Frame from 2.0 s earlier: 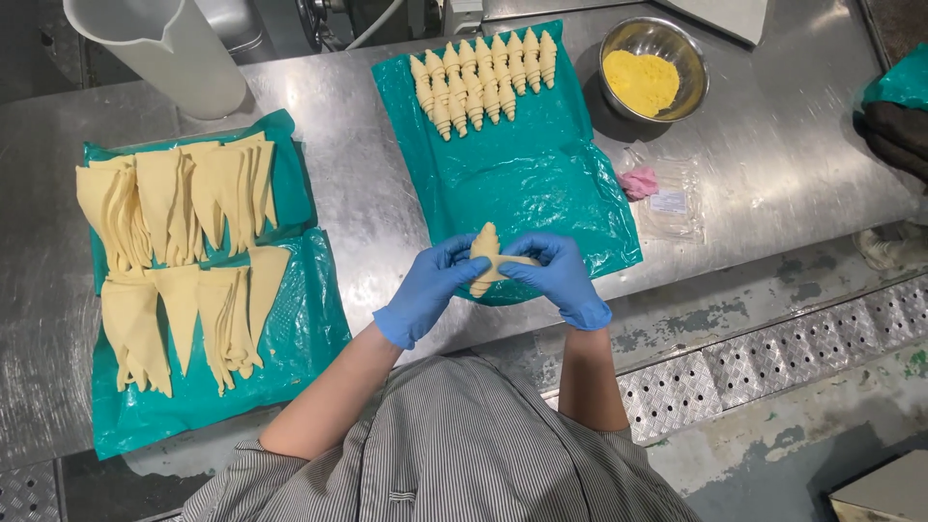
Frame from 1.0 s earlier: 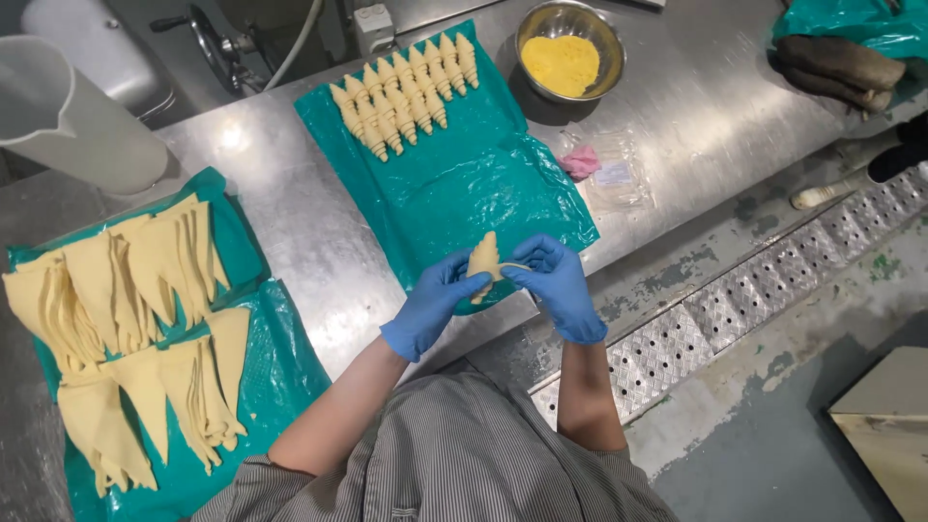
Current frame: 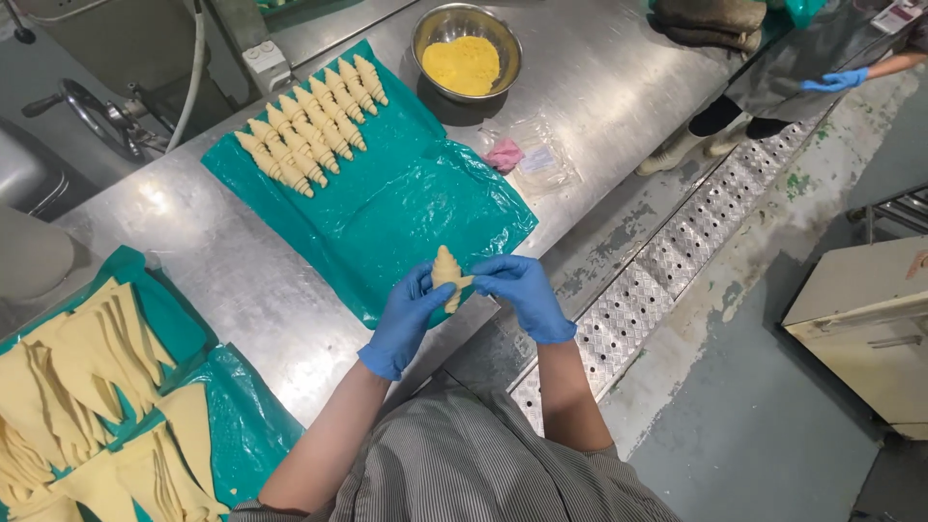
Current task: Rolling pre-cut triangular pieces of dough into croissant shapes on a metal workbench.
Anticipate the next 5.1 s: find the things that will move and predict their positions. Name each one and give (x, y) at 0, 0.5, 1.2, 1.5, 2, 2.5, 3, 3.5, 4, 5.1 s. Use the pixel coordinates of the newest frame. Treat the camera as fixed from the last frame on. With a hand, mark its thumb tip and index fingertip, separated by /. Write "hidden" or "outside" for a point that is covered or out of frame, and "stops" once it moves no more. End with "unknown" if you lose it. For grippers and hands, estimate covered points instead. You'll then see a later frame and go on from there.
rolled croissant dough: (447, 277) (447, 279) (468, 277) (435, 277) (394, 111) (392, 128) stops
triangular dough piece: (99, 490) (99, 490) (99, 490) (99, 490) (99, 490) (99, 490) (99, 490) (99, 490) (99, 490) (130, 483)
left hand: (449, 288)/(450, 264) (441, 280)/(446, 258) (450, 269)/(478, 263) (398, 277)/(426, 289) (359, 308)/(353, 318) (365, 313)/(358, 325) (354, 335)/(350, 343) (167, 427)/(129, 413) (143, 469)/(120, 450) (159, 473)/(156, 469)
right hand: (480, 283)/(476, 272) (473, 283)/(468, 274) (480, 286)/(475, 252) (439, 284)/(427, 270) (383, 123)/(397, 109) (396, 129)/(395, 112) (363, 331)/(355, 342) (344, 359)/(341, 366) (340, 348)/(346, 352) (356, 354)/(355, 362)

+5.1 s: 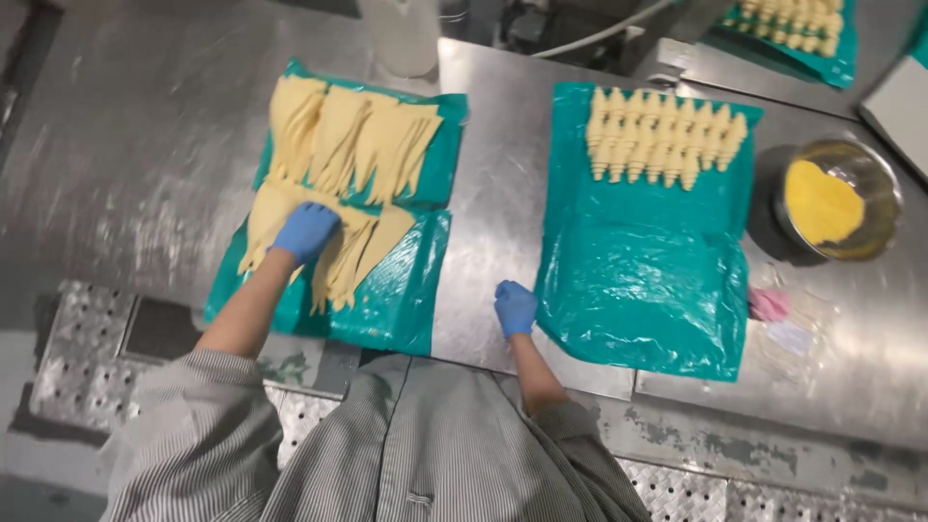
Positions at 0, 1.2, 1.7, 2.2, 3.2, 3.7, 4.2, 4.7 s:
triangular dough piece: (318, 218) (345, 244) (503, 262) (515, 302) (507, 280) (494, 297) (492, 280) (494, 268)
left hand: (335, 229)/(335, 225) (346, 235)/(338, 225) (490, 270)/(487, 265) (495, 315)/(527, 302) (513, 302)/(523, 297) (503, 313)/(509, 296) (496, 305)/(499, 315) (495, 320)/(497, 328)
right hand: (503, 289)/(497, 293) (514, 286)/(503, 287) (524, 267)/(504, 253) (525, 298)/(513, 287) (499, 285)/(500, 266) (491, 287)/(482, 284) (492, 240)/(485, 240) (503, 182)/(489, 189)

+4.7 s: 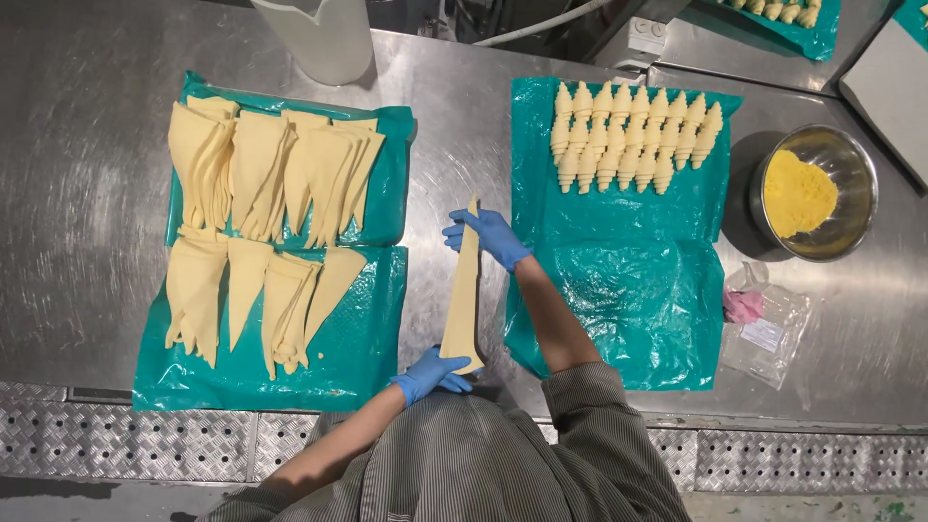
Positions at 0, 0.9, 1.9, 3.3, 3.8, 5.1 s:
left hand: (467, 359)/(470, 361) (467, 362)/(471, 370) (452, 349)/(425, 363) (438, 351)/(437, 344) (441, 363)/(444, 350) (460, 360)/(462, 327)
right hand: (465, 213)/(451, 217) (461, 209)/(461, 203) (476, 347)/(480, 327) (475, 355)/(477, 348) (474, 357)/(472, 342) (467, 353)/(463, 325)

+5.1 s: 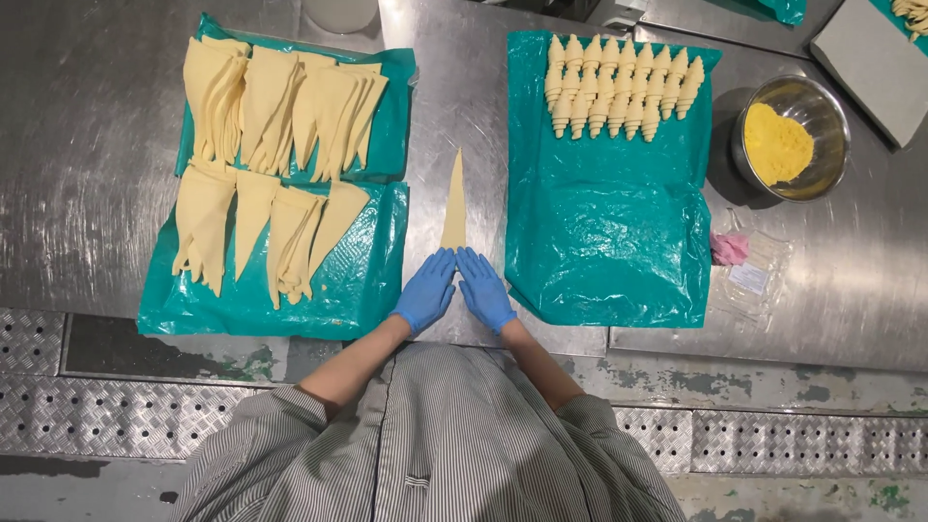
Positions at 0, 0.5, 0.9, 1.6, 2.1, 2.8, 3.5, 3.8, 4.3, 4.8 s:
triangular dough piece: (454, 225) (455, 229) (456, 207) (489, 203) (513, 236) (542, 257) (548, 243) (558, 249) (572, 255) (564, 240)
left hand: (453, 289)/(455, 257) (451, 294)/(457, 266) (452, 249)/(459, 221) (476, 201)/(490, 193) (507, 237)/(519, 218) (537, 255)/(548, 235) (538, 250)/(548, 215) (543, 249)/(557, 222) (567, 260)/(573, 229) (561, 243)/(567, 218)
right hand: (460, 283)/(456, 253) (469, 277)/(461, 252) (475, 261)/(476, 234) (493, 224)/(486, 213) (526, 248)/(531, 247) (558, 261)/(559, 264) (588, 266)/(589, 263) (594, 264)/(596, 256) (597, 256)/(600, 248) (602, 253)/(605, 240)

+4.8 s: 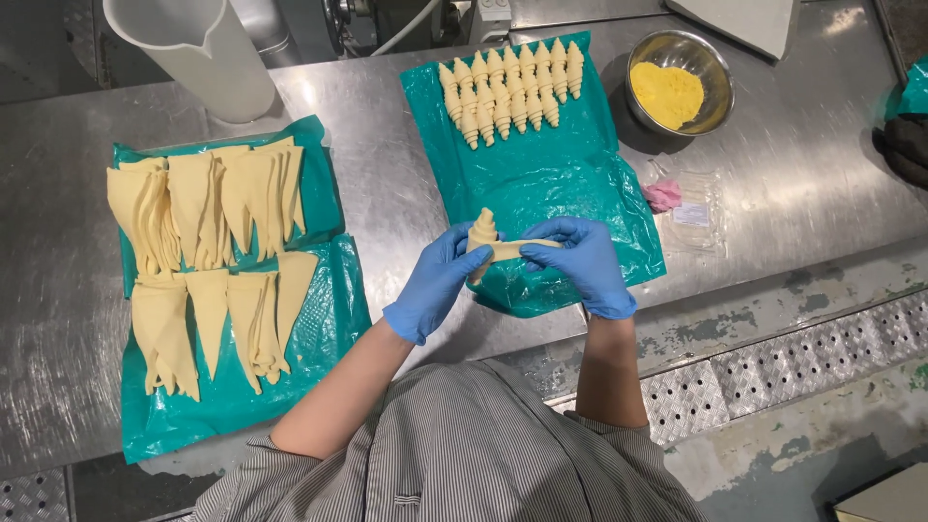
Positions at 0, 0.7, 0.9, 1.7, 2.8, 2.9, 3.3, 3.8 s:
triangular dough piece: (484, 245) (487, 241) (488, 235) (492, 233) (553, 151) (571, 114) (563, 99) (563, 109)
left hand: (487, 249)/(490, 225) (487, 249)/(487, 218) (484, 245)/(484, 217) (489, 239)/(492, 220) (443, 238)/(445, 252) (449, 248)/(445, 256) (458, 261)/(449, 263) (449, 264)/(448, 263)
right hand: (527, 245)/(527, 233) (514, 240)/(516, 229) (520, 241)/(521, 226) (518, 237)/(519, 227) (546, 156)/(549, 150) (561, 123)/(569, 115) (568, 103)/(573, 91) (457, 266)/(443, 265)

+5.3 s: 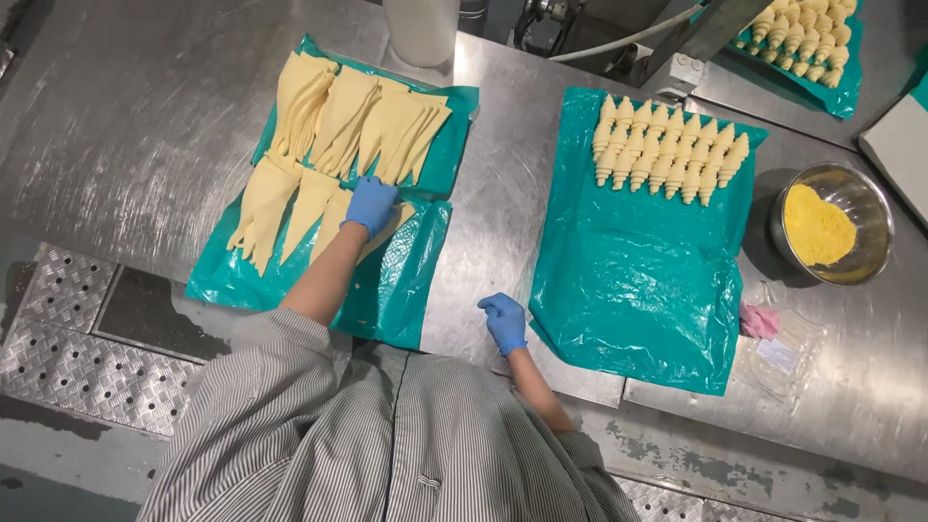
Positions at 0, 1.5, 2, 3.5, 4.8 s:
triangular dough piece: (390, 222) (503, 275) (512, 265) (528, 264) (505, 266)
left hand: (396, 205)/(390, 199) (503, 297)/(508, 299) (493, 289)/(493, 280) (508, 286)/(518, 291) (504, 309)/(508, 318)
right hand: (490, 305)/(481, 302) (498, 275)/(498, 252) (507, 261)/(503, 249) (518, 265)/(513, 249) (511, 211)/(501, 217)

